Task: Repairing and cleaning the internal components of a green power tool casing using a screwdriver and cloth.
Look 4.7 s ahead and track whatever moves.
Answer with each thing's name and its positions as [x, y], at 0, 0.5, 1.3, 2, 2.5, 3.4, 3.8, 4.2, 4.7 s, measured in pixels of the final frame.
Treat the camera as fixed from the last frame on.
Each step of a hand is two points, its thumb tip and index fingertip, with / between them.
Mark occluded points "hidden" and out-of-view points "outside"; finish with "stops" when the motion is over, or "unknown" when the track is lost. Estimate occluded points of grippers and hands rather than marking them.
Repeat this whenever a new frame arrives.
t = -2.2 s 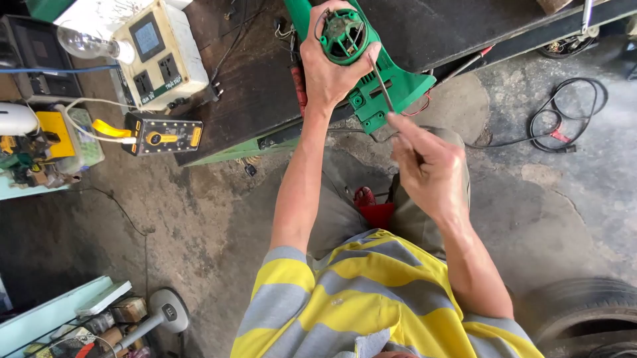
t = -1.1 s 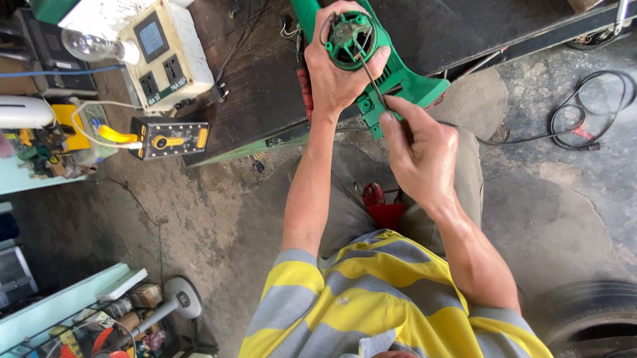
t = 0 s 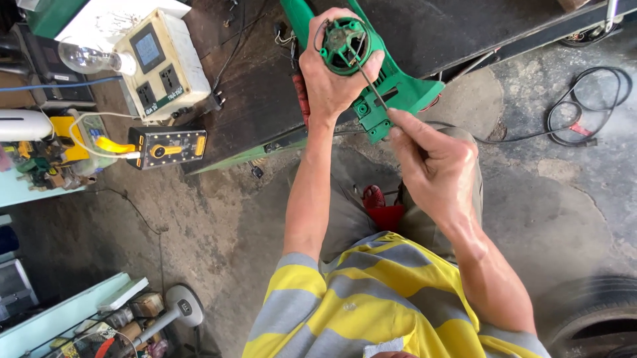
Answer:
red-handled metal file: [386, 109] [385, 111] [382, 109] [382, 113] [407, 150] [419, 29] stops
wooden-handled flat blade tool: [573, 4] [573, 4] [573, 4] [573, 4] [573, 4] outside [406, 126] [402, 137] [382, 125]
right hand: [396, 134]/[393, 112] [396, 132]/[397, 112] [388, 121]/[392, 101] [393, 128]/[395, 105] [422, 174]/[422, 151] outside [421, 146]/[427, 117] [418, 153]/[420, 129] [393, 143]/[397, 116]

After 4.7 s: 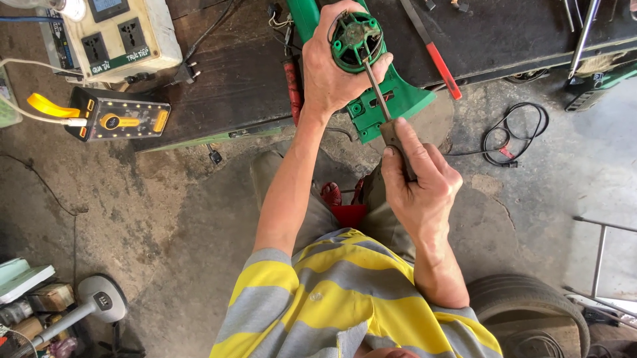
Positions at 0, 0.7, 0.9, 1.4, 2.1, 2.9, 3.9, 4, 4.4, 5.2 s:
wooden-handled flat blade tool: [391, 130] [391, 129] [393, 127] [401, 133] stops
right hand: [392, 148]/[403, 123] [392, 147]/[396, 117] [393, 144]/[400, 116] [397, 154]/[415, 134] [399, 147]/[405, 125] [398, 148]/[417, 133] [395, 145]/[403, 128] [395, 146]/[404, 128] [399, 152]/[423, 125] [397, 150]/[408, 130]

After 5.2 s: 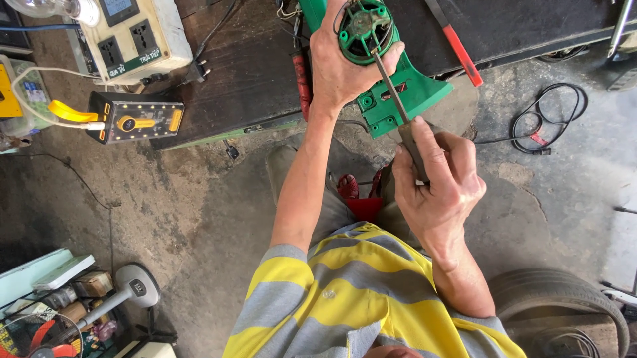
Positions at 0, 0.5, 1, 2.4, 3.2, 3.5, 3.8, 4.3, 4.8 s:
wooden-handled flat blade tool: [410, 130] [405, 127] [406, 135] [409, 131] [408, 119] [406, 112] [406, 117] [403, 111] [406, 116]
left hand: [399, 49]/outside [399, 49]/outside [398, 47]/[368, 9] [401, 38]/[372, 2] [398, 39]/outside [398, 39]/outside [398, 38]/outside [399, 39]/outside [402, 37]/[375, 5]
right hand: [407, 143]/[418, 122] [408, 143]/[406, 117] [408, 153]/[410, 128] [409, 144]/[416, 124] [404, 133]/[408, 110] [402, 130]/[405, 106] [399, 133]/[405, 110] [398, 129]/[402, 104] [407, 134]/[405, 111]

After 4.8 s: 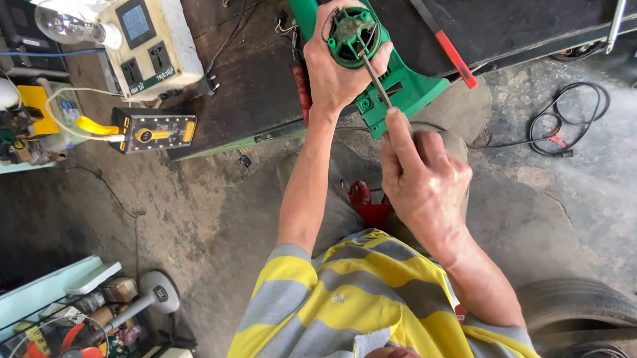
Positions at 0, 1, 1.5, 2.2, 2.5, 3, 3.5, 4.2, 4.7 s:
green power tool casing: [367, 58] [366, 61] [366, 62] [364, 60] [362, 62] [360, 63] [355, 62] stops
wooden-handled flat blade tool: [394, 118] [422, 154] [403, 137] [392, 124] [392, 121] [389, 117] [387, 120] stops
left hand: [388, 44]/[359, 16] [385, 47]/[358, 15] [384, 48]/[358, 16] [383, 48]/[357, 14] [384, 50]/[356, 15] [386, 52]/[357, 17] [386, 54]/[354, 16] stops
right hand: [397, 135]/[392, 113] [422, 168]/[431, 142] [423, 133]/[404, 123] [401, 135]/[386, 110] [401, 133]/[386, 108] [400, 125]/[385, 107] [398, 129]/[382, 107] [392, 132]/[381, 112] [388, 128]/[378, 111]

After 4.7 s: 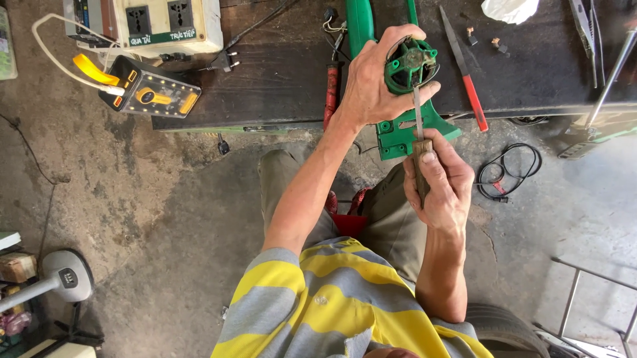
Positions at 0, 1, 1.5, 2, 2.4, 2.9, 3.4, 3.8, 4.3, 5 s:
green power tool casing: [403, 81] [415, 88] [417, 86] [421, 87] [423, 87] [421, 84] [401, 81] [400, 76] [400, 76] [368, 148]
wooden-handled flat blade tool: [422, 147] [423, 148] [421, 149] [429, 159] [429, 147] [451, 182] [568, 66] [564, 80] stops
left hand: [435, 87]/[421, 41] [424, 93]/[430, 87] [417, 91]/[429, 88] [421, 93]/[430, 84] [420, 95]/[430, 85] [422, 93]/[426, 78] [415, 86]/[382, 27] [417, 87]/[381, 25] [419, 85]/[385, 21] [353, 197]/[388, 165]
right hand: [427, 152]/[416, 134] [431, 154]/[421, 134] [434, 156]/[420, 136] [442, 166]/[425, 155] [438, 155]/[425, 142] [464, 200]/[456, 177] [556, 70]/[597, 50] [509, 51]/[510, 34] [478, 40]/[487, 30] [481, 239]/[484, 234]

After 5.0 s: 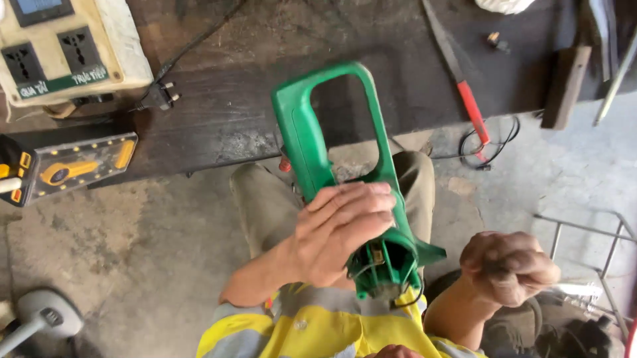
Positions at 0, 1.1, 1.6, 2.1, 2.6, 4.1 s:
green power tool casing: [363, 204] [361, 232] [363, 235] [368, 238] [365, 235] [364, 228]
left hand: [357, 284]/[389, 216] [391, 228]/[377, 185] [379, 233]/[384, 196] [389, 233]/[387, 197] [386, 228]/[384, 195] [381, 222]/[383, 190]
right hand: [499, 270]/[502, 265] [420, 239]/[449, 239] [424, 244]/[447, 251] [432, 247]/[430, 226] [421, 240]/[422, 229] [423, 232]/[427, 232]

